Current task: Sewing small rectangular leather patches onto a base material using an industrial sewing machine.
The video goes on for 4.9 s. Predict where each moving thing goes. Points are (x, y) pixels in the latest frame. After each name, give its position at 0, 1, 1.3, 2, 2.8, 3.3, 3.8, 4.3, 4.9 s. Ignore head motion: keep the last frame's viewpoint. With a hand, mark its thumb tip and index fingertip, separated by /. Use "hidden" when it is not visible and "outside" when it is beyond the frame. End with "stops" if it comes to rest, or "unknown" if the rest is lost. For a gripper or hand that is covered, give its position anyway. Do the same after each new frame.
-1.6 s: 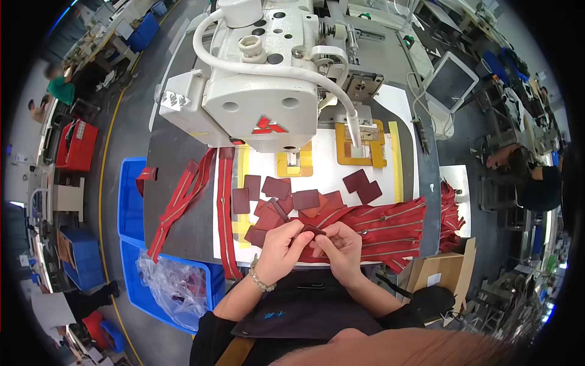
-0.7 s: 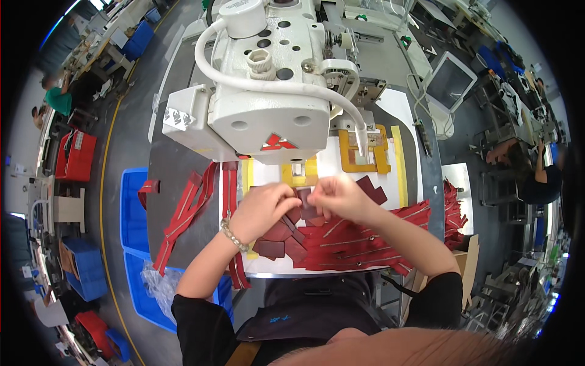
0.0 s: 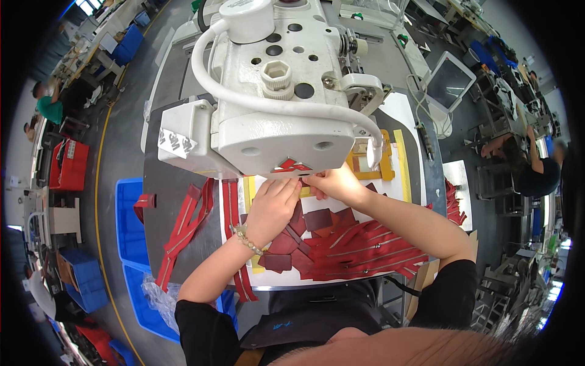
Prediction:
red zipper: hidden hidden hidden (369, 231) (338, 176) (346, 175) (393, 166) (402, 165) (402, 163)
left hand: (293, 199)/(298, 183) (278, 205)/(293, 186) (301, 220)/(310, 205) (337, 250)/(341, 247) (335, 227)/(332, 188) (334, 228)/(328, 188) (319, 232)/(319, 205) (321, 237)/(314, 209) (323, 237)/(325, 208)
right hand: (305, 177)/(312, 185) (329, 196)/(312, 186) (326, 205)/(312, 188) (384, 257)/(381, 239) (370, 166)/(373, 170) (347, 163)/(341, 147) (344, 185)/(331, 180) (349, 193)/(335, 179) (347, 202)/(337, 181)

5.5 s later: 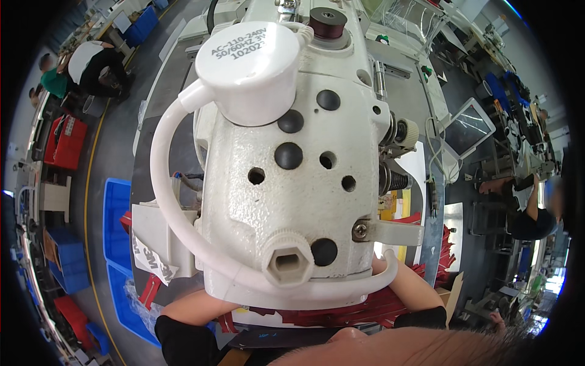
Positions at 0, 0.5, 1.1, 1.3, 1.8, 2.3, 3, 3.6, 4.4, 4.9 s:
red zipper: (404, 220) (403, 219) (402, 219) (402, 219) (401, 220) (391, 225) (395, 226) (400, 226) stops
left hand: (313, 281)/(319, 253) (315, 283)/(321, 254) (311, 288)/(316, 257) (310, 288)/(314, 257) (311, 290)/(317, 258) (315, 285)/(323, 252) (313, 294)/(318, 257) (308, 282)/(309, 255) (283, 245)/(290, 230) (282, 247)/(293, 235)
right hand: (341, 254)/(333, 234) (339, 251)/(329, 234) (343, 246)/(336, 226) (342, 246)/(334, 230) (338, 250)/(329, 235) (338, 247)/(326, 233) (342, 248)/(335, 233) (330, 251)/(318, 238) (327, 248)/(321, 239) (324, 248)/(320, 240)

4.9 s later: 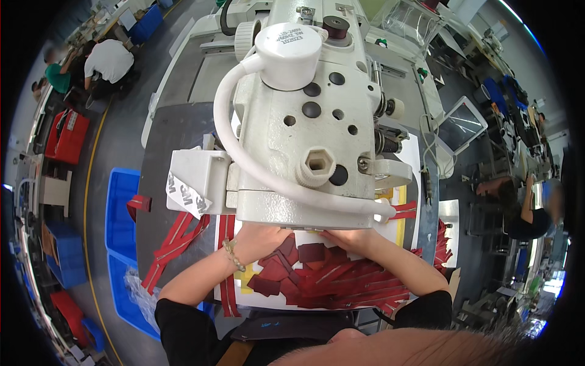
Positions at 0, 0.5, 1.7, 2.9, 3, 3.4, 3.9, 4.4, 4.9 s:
red zipper: (399, 211) (365, 212) (354, 210) (352, 208) (352, 208) (353, 204) (353, 194) (354, 194) (393, 213)
left hand: (285, 231)/(295, 219) (286, 228)/(300, 216) (282, 229)/(287, 210) (285, 226)/(288, 210) (284, 226)/(289, 208) (280, 221)/(278, 203) (280, 204)/(279, 180) (284, 217)/(281, 193) (286, 232)/(281, 210)
right hand: (325, 232)/(322, 223) (317, 233)/(312, 217) (316, 230)/(309, 212) (315, 227)/(308, 210) (315, 227)/(310, 214) (311, 227)/(316, 219) (312, 217)/(312, 208) (317, 216)/(323, 212) (323, 206)/(321, 195)

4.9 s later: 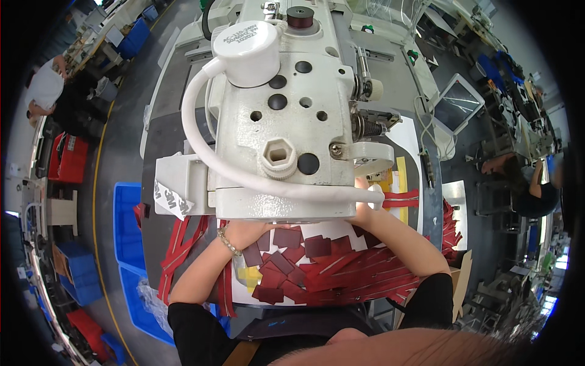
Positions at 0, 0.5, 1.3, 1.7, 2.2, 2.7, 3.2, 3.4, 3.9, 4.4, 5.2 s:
dark red leather patch: hidden hidden hidden hidden hidden hidden (279, 238) (280, 237) (278, 237) (254, 229) (252, 231)
red zipper: (393, 199) (399, 198) (397, 200) (395, 210) (362, 220) (354, 223) (308, 240) (318, 237) (315, 264) (256, 265) (256, 269)
left hand: (287, 228)/(280, 206) (276, 216)/(274, 202) (271, 213)/(272, 199) (275, 211)/(278, 200) (280, 222)/(280, 218) (287, 230)/(275, 234) (283, 222)/(269, 227) (284, 221)/(272, 226) (279, 223)/(268, 225) (262, 222)/(250, 224) (265, 231)/(248, 232)
right hand: (320, 198)/(318, 188) (329, 204)/(328, 183) (314, 201)/(313, 195) (322, 221)/(322, 208) (326, 254)/(328, 250) (290, 240)/(294, 245) (305, 253)/(305, 246) (324, 249)/(319, 235) (357, 319)/(323, 311) (255, 332)/(234, 309) (270, 326)/(254, 317)

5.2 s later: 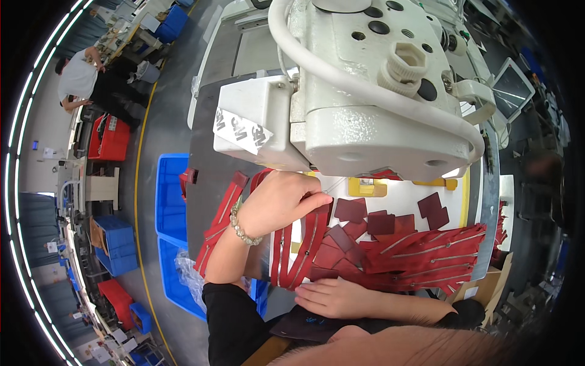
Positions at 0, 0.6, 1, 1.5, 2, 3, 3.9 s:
dark red leather patch: (314, 201) (312, 202) (306, 194) (299, 185) stops
red zipper: (309, 245) (306, 244) (285, 238) (289, 233) stops
dark red leather patch: hidden hidden hidden hidden hidden (365, 253) (371, 285)
left hand: (330, 200)/(309, 201) (320, 193)/(305, 194) (302, 193)/(302, 183) (334, 273)/(346, 243) (348, 250)/(357, 229) (354, 233)/(356, 200) (361, 297)/(372, 287)
right hand: (316, 308)/(300, 297) (342, 281)/(328, 269) (341, 281)/(328, 269) (365, 289)/(355, 282) (387, 284)/(381, 277) (372, 273)/(372, 262) (380, 272)/(381, 274)

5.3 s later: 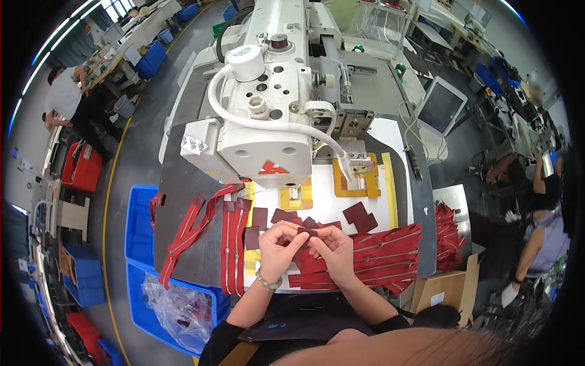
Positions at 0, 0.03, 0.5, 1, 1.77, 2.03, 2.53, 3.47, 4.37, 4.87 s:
dark red leather patch: (308, 232) (308, 233) (309, 233) (311, 235) (312, 232) (312, 234) (311, 233) (308, 242) (302, 243) (295, 194)
left hand: (304, 235)/(301, 235) (305, 235)/(301, 235) (308, 236)/(301, 238) (309, 234)/(301, 237) (311, 234)/(301, 243) (310, 234)/(299, 244) (311, 235)/(297, 243) (309, 247)/(305, 249) (299, 243)/(288, 245) (288, 217)/(289, 200)
right hand: (312, 240)/(314, 235) (313, 240)/(314, 235) (314, 239)/(314, 235) (317, 239)/(317, 237) (319, 236)/(319, 236) (317, 239)/(318, 238) (315, 240)/(316, 238) (313, 249)/(318, 251) (305, 248)/(311, 251) (298, 193)/(303, 201)

